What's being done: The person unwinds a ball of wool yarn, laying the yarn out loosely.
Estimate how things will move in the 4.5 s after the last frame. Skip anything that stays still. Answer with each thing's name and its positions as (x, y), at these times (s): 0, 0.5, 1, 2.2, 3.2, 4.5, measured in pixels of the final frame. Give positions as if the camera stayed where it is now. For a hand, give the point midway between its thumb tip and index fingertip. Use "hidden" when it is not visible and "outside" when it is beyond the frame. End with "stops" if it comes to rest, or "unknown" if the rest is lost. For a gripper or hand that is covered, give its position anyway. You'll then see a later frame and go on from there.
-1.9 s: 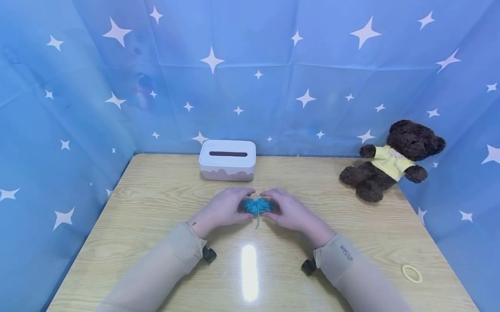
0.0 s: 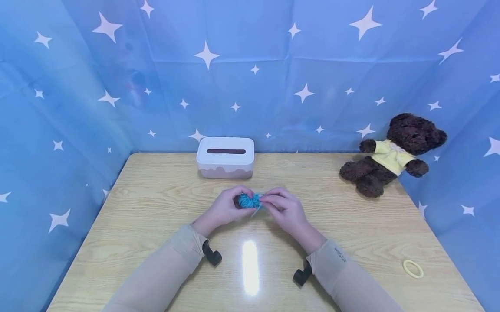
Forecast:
ball of turquoise yarn: (250, 201) (252, 200) (244, 190) (240, 192) stops
left hand: (260, 205) (256, 204) (256, 187) (255, 191) (255, 195) (254, 197)
right hand: (268, 202) (279, 193) (286, 191) (295, 187) (308, 183) (327, 185)

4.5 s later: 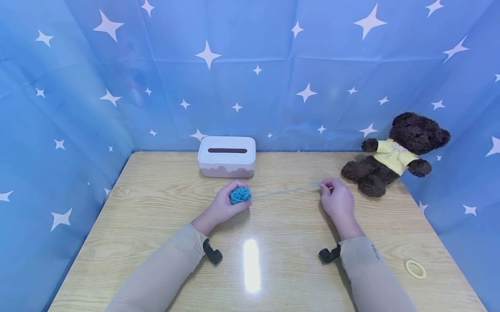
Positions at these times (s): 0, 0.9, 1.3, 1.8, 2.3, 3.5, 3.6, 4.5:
ball of turquoise yarn: (241, 195) (241, 192) (240, 192) (241, 193) (240, 193) (232, 186) (232, 186) (236, 190)
left hand: (256, 197) (256, 193) (256, 192) (257, 193) (254, 193) (245, 183) (246, 184) (253, 188)
right hand: (329, 185) (279, 192) (256, 200) (270, 196) (287, 190) (325, 189) (319, 184) (266, 190)

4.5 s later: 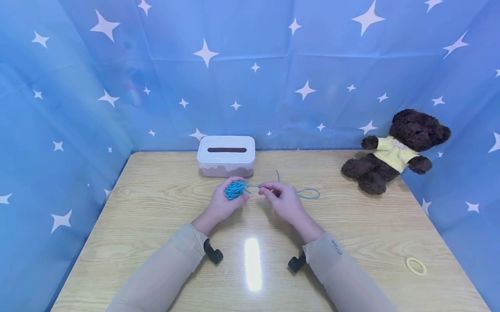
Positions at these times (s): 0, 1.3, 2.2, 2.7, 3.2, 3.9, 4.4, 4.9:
right hand: (266, 189) (328, 185) (254, 190) (267, 186) (307, 179) (327, 177) (338, 178) (323, 187)

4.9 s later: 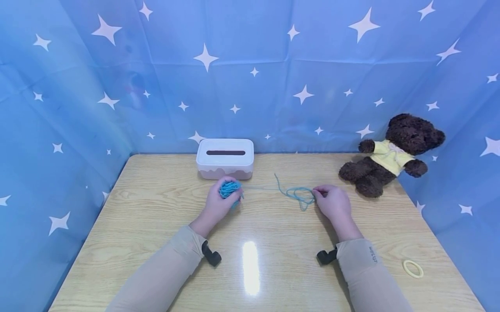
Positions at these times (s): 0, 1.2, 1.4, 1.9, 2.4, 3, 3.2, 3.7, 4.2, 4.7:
right hand: (321, 190) (261, 189) (272, 183) (310, 176) (331, 183) (324, 187) (311, 182) (255, 190) (263, 189) (301, 179)

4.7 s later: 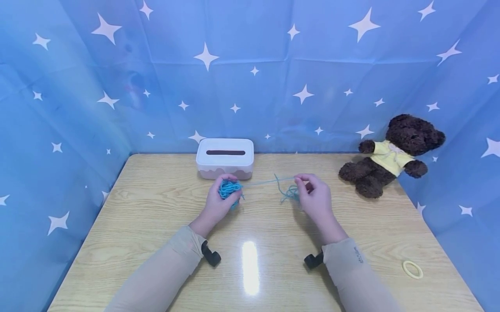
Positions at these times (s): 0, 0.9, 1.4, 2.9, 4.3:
right hand: (301, 179) (327, 191) (290, 188) (302, 181) (309, 182)

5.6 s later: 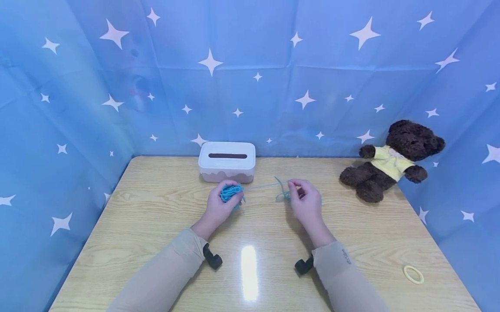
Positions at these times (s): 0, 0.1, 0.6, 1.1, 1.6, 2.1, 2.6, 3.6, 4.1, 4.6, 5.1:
right hand: (295, 184) (303, 183) (330, 189) (327, 190) (269, 191) (252, 195) (266, 189) (331, 185) (325, 190) (268, 192) (256, 193)

